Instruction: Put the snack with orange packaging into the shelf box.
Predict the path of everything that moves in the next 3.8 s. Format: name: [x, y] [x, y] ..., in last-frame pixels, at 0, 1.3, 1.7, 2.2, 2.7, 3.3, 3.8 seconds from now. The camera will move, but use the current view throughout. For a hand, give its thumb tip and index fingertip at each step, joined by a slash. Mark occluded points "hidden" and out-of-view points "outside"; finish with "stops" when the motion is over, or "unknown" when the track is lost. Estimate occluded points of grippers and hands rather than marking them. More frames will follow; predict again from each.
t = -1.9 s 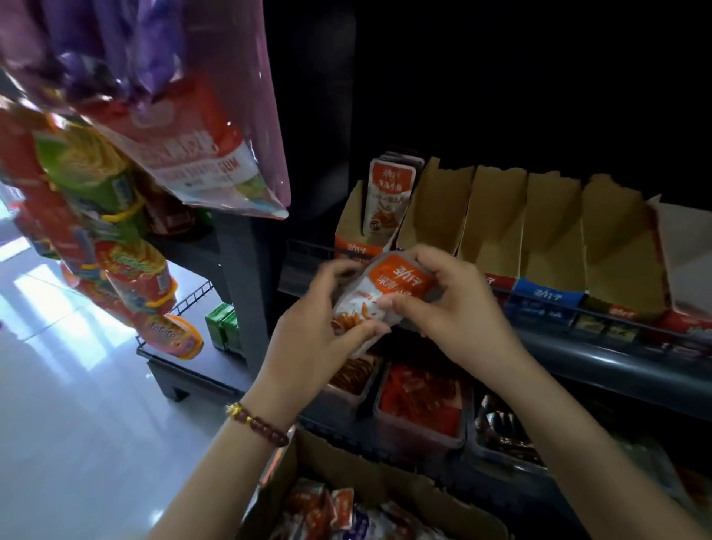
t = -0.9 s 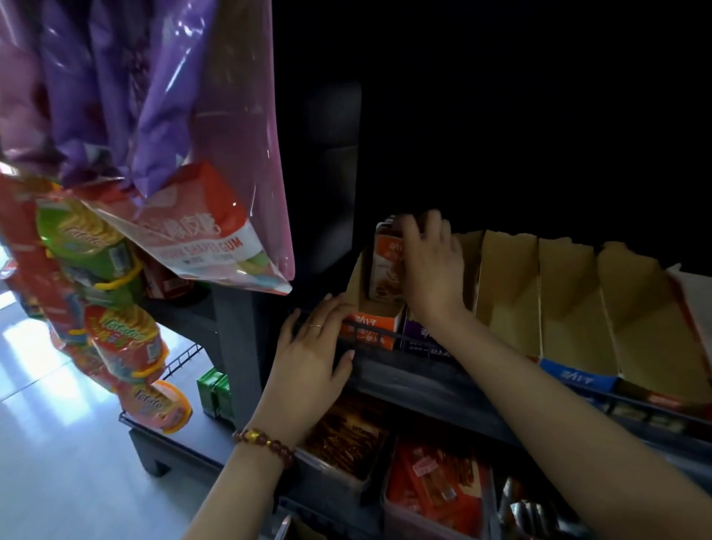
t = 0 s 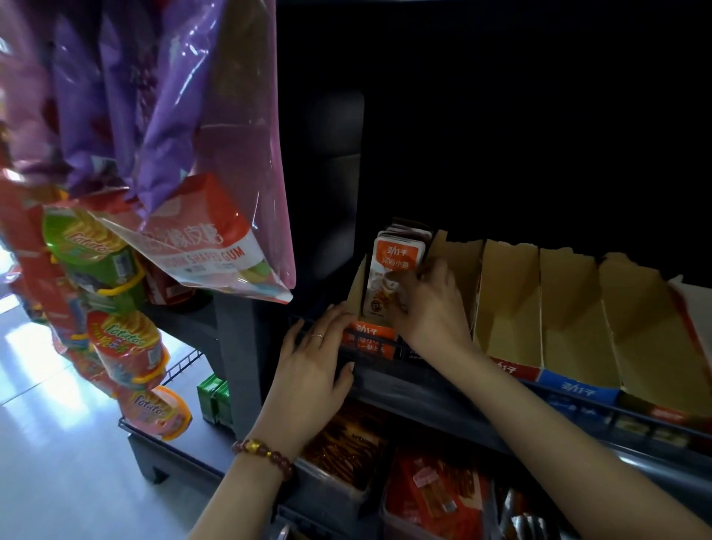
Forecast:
left hand: [349, 363]/[353, 316] outside outside outside outside outside outside
right hand: [390, 299]/[394, 270] outside outside outside outside outside outside

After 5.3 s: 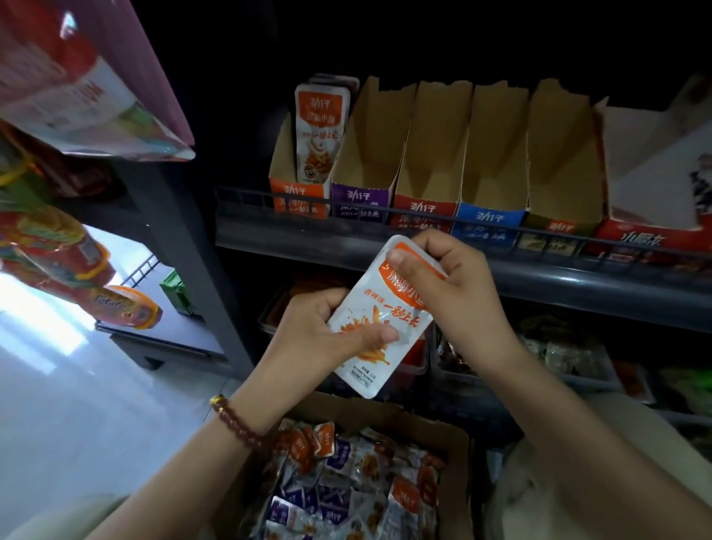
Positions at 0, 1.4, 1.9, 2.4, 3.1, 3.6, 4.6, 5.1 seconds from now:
orange and white snack packet: [384, 315] [304, 132] [310, 136] [309, 127] [303, 129] [301, 127] hidden hidden
left hand: [399, 338]/[389, 311] [312, 224]/[296, 182] [305, 224]/[297, 182] [304, 227]/[297, 183] [304, 229]/[298, 185] [303, 231]/[299, 184] [215, 505]/[216, 506] [173, 516]/[185, 517]
right hand: [388, 250]/[390, 266] [312, 121]/[311, 84] [332, 129]/[336, 84] [308, 148]/[300, 131] [322, 140]/[314, 119] [303, 161]/[296, 127] [298, 467]/[289, 484] [293, 469]/[291, 455]

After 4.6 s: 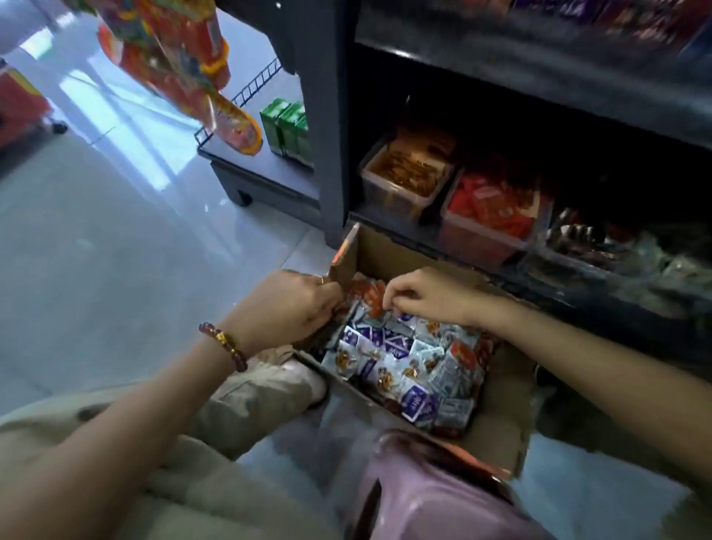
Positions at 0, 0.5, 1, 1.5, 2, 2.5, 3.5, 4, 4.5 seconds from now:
orange and white snack packet: hidden [368, 298] [370, 295] [319, 310] [295, 294] [367, 266] hidden hidden hidden
orange and white snack packet: hidden hidden hidden hidden [370, 303] [402, 299] [538, 116] [547, 127] [558, 71]
left hand: [332, 300]/[327, 305] [292, 303]/[295, 311] [293, 315]/[300, 319] [321, 314]/[304, 301] [296, 293]/[293, 280] [361, 266]/[366, 246] [568, 104]/[554, 47] [574, 127]/[548, 120] [570, 83]/[511, 86]
right hand: [396, 298]/[385, 309] [367, 312]/[365, 303] [394, 292]/[385, 278] [367, 291]/[349, 280] [369, 312]/[373, 311] [433, 274]/[428, 272] [581, 44]/[555, 67] [591, 33]/[569, 52] [572, 43]/outside

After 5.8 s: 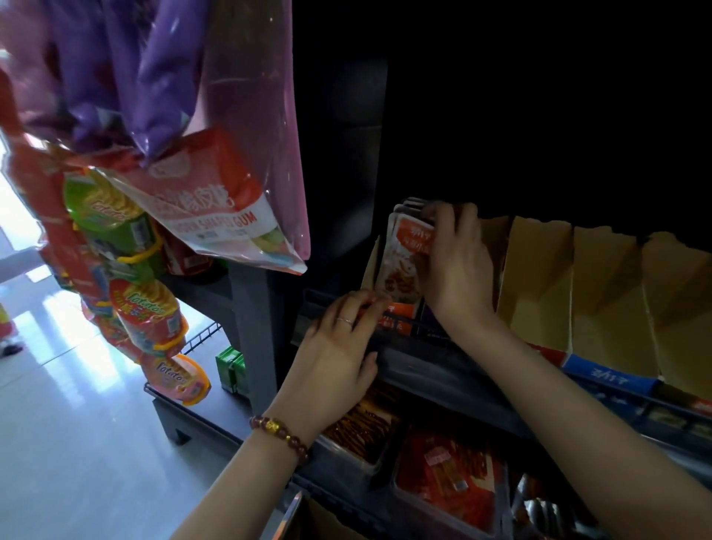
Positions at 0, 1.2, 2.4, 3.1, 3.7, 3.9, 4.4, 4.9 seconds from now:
left hand: [371, 357]/[384, 299] [362, 362]/[381, 300] outside outside outside outside outside outside
right hand: [430, 263]/[435, 214] [405, 283]/[404, 257] outside outside outside outside outside outside

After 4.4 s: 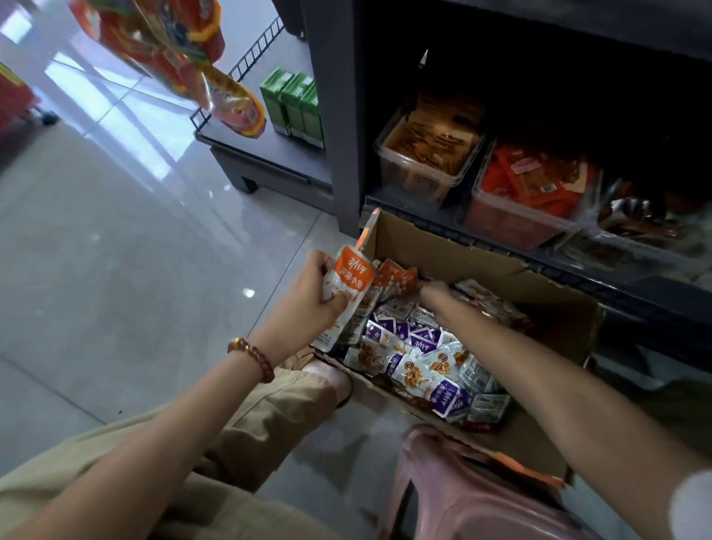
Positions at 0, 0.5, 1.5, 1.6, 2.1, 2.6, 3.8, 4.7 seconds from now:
orange and white snack packet: [343, 295] [392, 278] hidden hidden hidden hidden hidden hidden
orange and white snack packet: [403, 286] [464, 309] [611, 171] [614, 138] outside outside outside outside
left hand: [348, 290]/[336, 271] [392, 271]/[412, 270] [669, 160]/[665, 67] [661, 134]/[680, 34] outside outside outside outside
right hand: [407, 287]/[411, 287] [518, 305]/[494, 296] [644, 112]/[663, 87] [644, 88]/[671, 57] unknown

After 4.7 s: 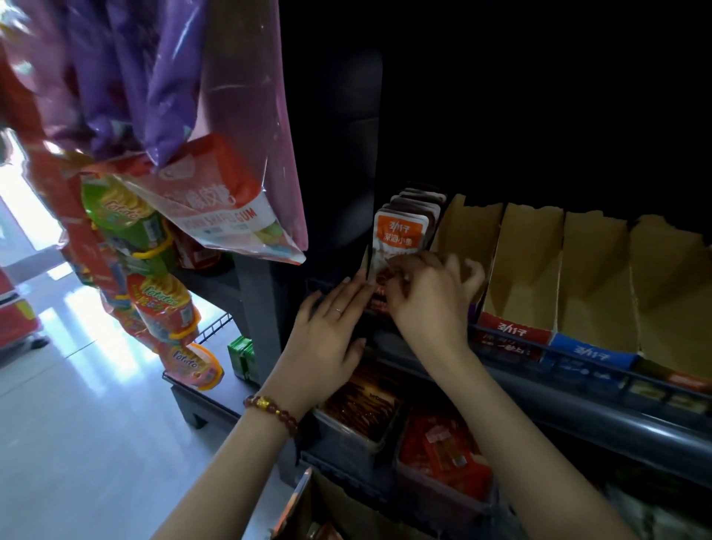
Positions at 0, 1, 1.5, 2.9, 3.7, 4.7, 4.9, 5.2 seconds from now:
left hand: [361, 341]/[369, 285] outside outside outside outside outside outside outside
right hand: [396, 273]/[391, 266] outside outside outside outside outside outside outside

